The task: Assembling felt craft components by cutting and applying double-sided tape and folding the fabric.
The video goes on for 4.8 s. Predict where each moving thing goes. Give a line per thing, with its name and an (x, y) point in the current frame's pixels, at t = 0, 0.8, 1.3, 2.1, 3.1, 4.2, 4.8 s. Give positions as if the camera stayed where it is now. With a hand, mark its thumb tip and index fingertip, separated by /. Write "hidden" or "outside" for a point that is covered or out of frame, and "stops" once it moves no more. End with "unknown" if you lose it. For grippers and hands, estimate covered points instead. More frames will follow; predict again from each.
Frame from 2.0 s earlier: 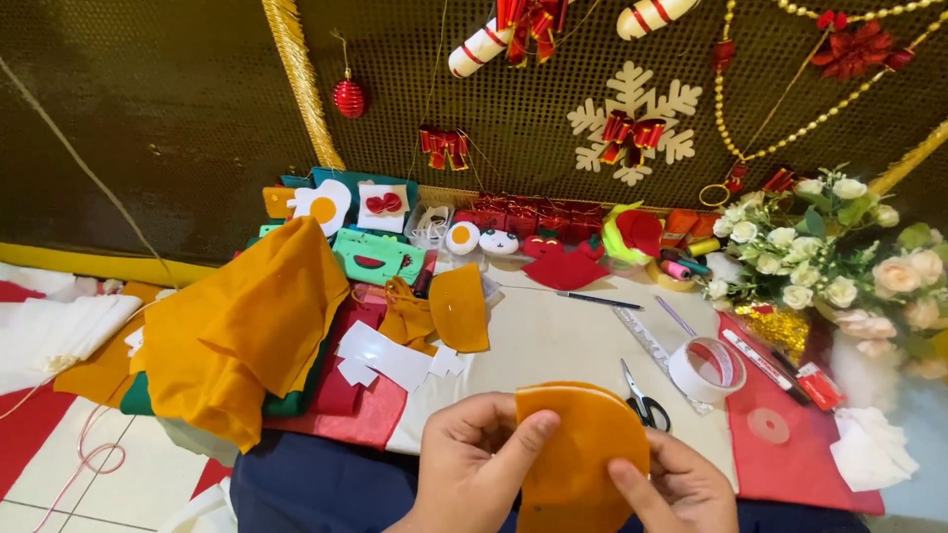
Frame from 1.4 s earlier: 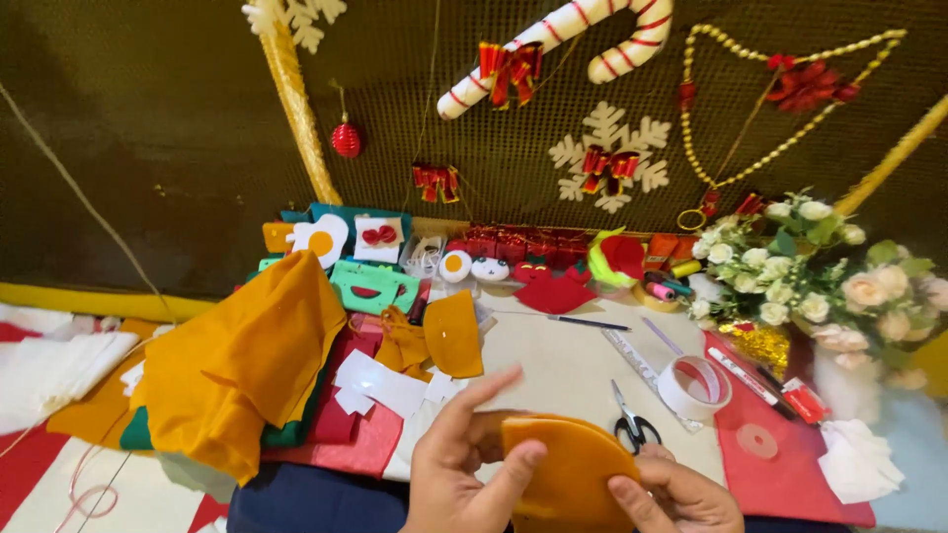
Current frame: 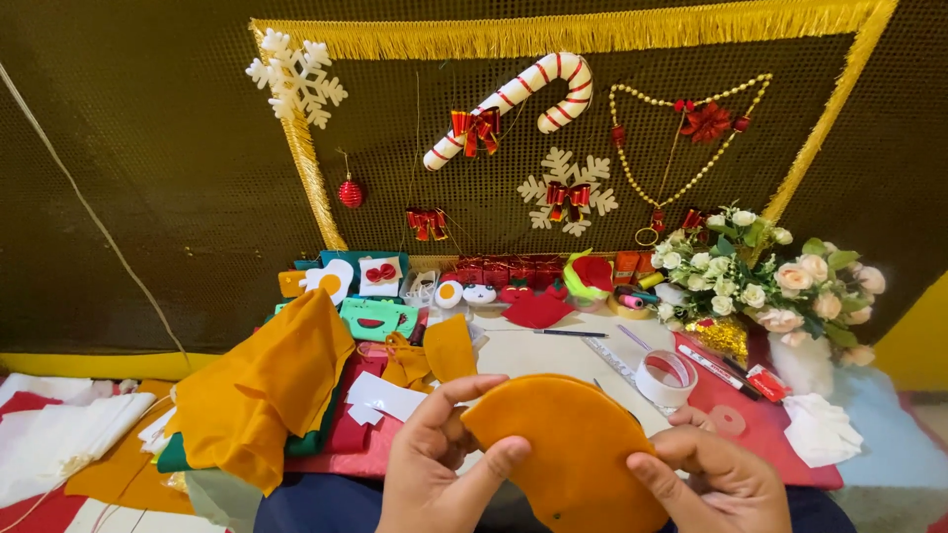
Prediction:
pinned mustard-yellow half-moon felt piece: (569, 450) (552, 443) (549, 447) (588, 491) (577, 500) (573, 492) (589, 428)
left hand: (521, 435)/(504, 381) (537, 451)/(515, 409) (548, 454)/(557, 467) (571, 484)/(572, 480) (583, 495)/(570, 486) (555, 439)/(561, 432) (513, 439)/(511, 423)
right hand: (636, 456)/(655, 466) (618, 477)/(623, 416) (609, 500)/(637, 482) (603, 470)/(597, 463) (605, 464)/(591, 458) (584, 472)/(588, 471) (699, 407)/(692, 404)

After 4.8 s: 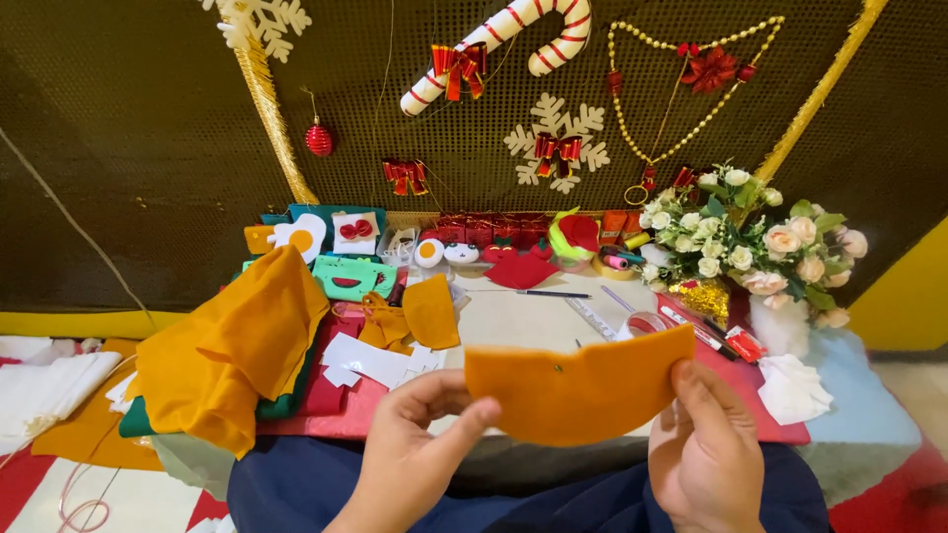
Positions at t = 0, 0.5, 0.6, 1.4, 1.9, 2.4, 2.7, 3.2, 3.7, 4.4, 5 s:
pinned mustard-yellow half-moon felt piece: (575, 392) (571, 396) (570, 402) (566, 399) (555, 450) (547, 462) (559, 467) (549, 441) (530, 449) (524, 432) (521, 408)
left hand: (496, 405)/(494, 388) (477, 387)/(471, 374) (477, 385)/(474, 373) (487, 386)/(488, 378) (531, 446)/(532, 440) (533, 451)/(529, 453) (550, 462)/(545, 414) (521, 421)/(521, 416) (516, 416)/(517, 410) (521, 411)/(518, 405) (519, 393)/(516, 394)
right hand: (687, 370)/(681, 367) (682, 373)/(680, 364) (673, 376)/(671, 355) (648, 383)/(654, 374) (557, 428)/(558, 419) (557, 422)/(547, 422) (572, 404)/(567, 405) (586, 384)/(568, 372) (570, 403)/(559, 396) (555, 403)/(548, 397) (537, 396)/(537, 385)

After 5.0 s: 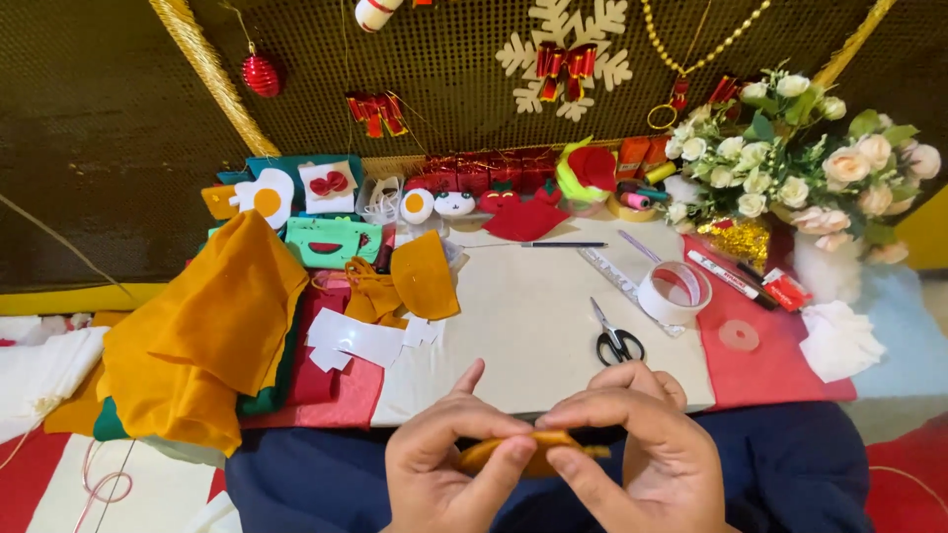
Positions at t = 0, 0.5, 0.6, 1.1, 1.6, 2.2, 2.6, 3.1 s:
pinned mustard-yellow half-moon felt piece: (530, 452) (531, 455) (539, 445) (516, 403) (522, 360) (512, 346) stops
left hand: (526, 436)/(522, 435) (551, 447)/(541, 434) (548, 438)/(541, 435) (459, 348)/(467, 347) (490, 368)/(490, 332) (534, 365)/(524, 316) (539, 372)/(519, 321) (540, 374)/(525, 324)
right hand: (551, 442)/(550, 422) (565, 448)/(563, 437) (560, 440)/(562, 432) (552, 395)/(556, 336) (544, 357)/(553, 319) (536, 412)/(538, 340) (535, 396)/(536, 333) (534, 437)/(538, 340)

